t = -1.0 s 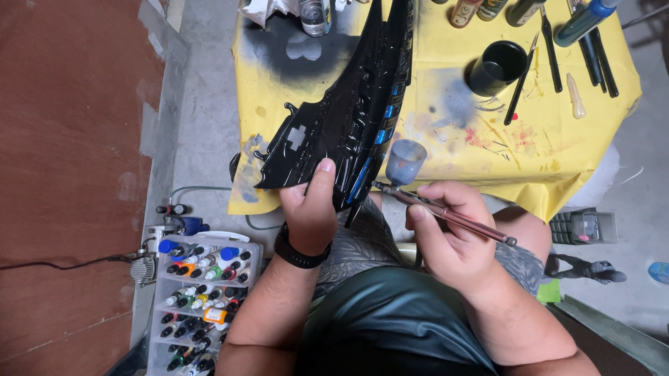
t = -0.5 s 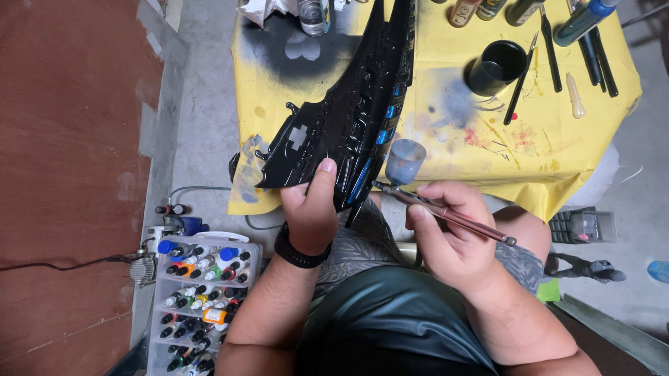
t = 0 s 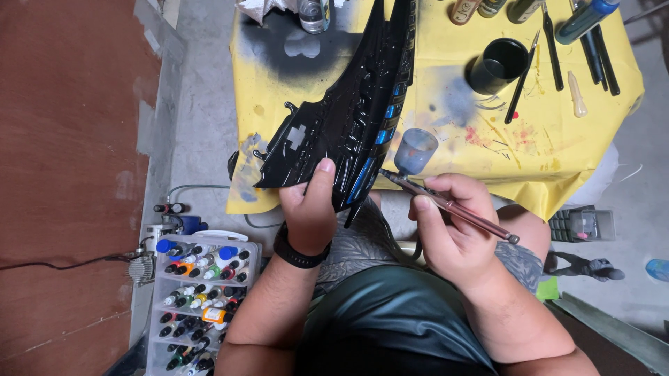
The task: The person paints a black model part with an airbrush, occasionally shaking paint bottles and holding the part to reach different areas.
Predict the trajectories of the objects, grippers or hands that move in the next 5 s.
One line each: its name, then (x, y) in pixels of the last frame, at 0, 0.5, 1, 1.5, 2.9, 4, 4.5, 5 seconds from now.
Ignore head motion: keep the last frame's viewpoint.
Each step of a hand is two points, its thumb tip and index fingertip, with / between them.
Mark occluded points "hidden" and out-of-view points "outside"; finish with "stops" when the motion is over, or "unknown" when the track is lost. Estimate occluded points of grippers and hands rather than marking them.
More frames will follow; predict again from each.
black curved model part: (353, 115) (362, 104) (362, 82) (365, 84) (366, 96) stops
red airbrush with paint cup: (439, 201) (481, 192) (487, 189) (482, 186) (427, 180) stops
left hand: (323, 145)/(298, 126) (312, 133)/(314, 112) (295, 116)/(308, 102) (297, 113)/(307, 108) (304, 120)/(307, 100) stops
right hand: (423, 197)/(430, 180) (469, 190)/(481, 168) (475, 191)/(488, 172) (471, 188)/(481, 168) (415, 175)/(422, 159) (416, 175)/(427, 162) (424, 171)/(435, 159) (418, 173)/(429, 161)

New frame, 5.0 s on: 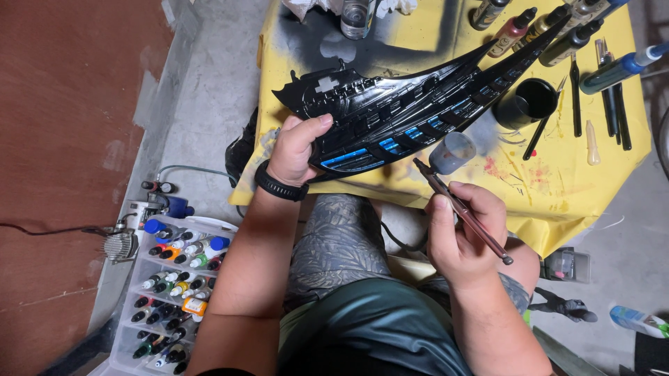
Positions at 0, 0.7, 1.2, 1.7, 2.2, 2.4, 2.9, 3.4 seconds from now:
black curved model part: (399, 111) (400, 111) (400, 111) (400, 115) (408, 122) stops
red airbrush with paint cup: (455, 203) (448, 203) (454, 202) (464, 207) (461, 215) (459, 213) (455, 212) (454, 209)
left hand: (334, 123)/(339, 102) (335, 122)/(340, 102) (335, 123)/(340, 102) (332, 128)/(337, 107) (327, 139)/(332, 110) stops
right hand: (443, 196)/(457, 185) (436, 198)/(449, 188) (441, 199)/(454, 188) (449, 201)/(464, 188) (449, 209)/(458, 194) (446, 210)/(455, 196) (442, 208)/(453, 197) (441, 206)/(453, 195)

